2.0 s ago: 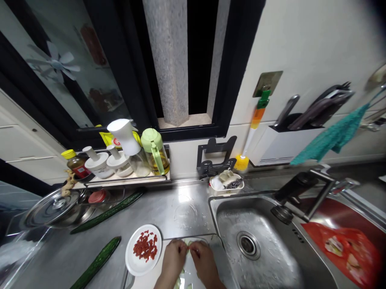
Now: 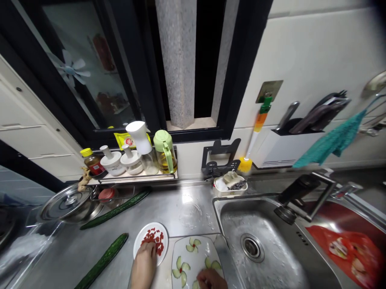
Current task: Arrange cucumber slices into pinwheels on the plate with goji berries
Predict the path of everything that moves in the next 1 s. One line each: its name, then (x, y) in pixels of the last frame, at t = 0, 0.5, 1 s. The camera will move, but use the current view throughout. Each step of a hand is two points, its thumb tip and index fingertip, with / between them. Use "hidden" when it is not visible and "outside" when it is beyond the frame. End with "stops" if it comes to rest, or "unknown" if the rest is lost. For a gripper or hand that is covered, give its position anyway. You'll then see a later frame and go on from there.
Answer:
red goji berry: hidden (161, 257) (210, 272)
left hand: (153, 247)/(157, 248) (168, 252)/(170, 257) (205, 271)/(210, 274)

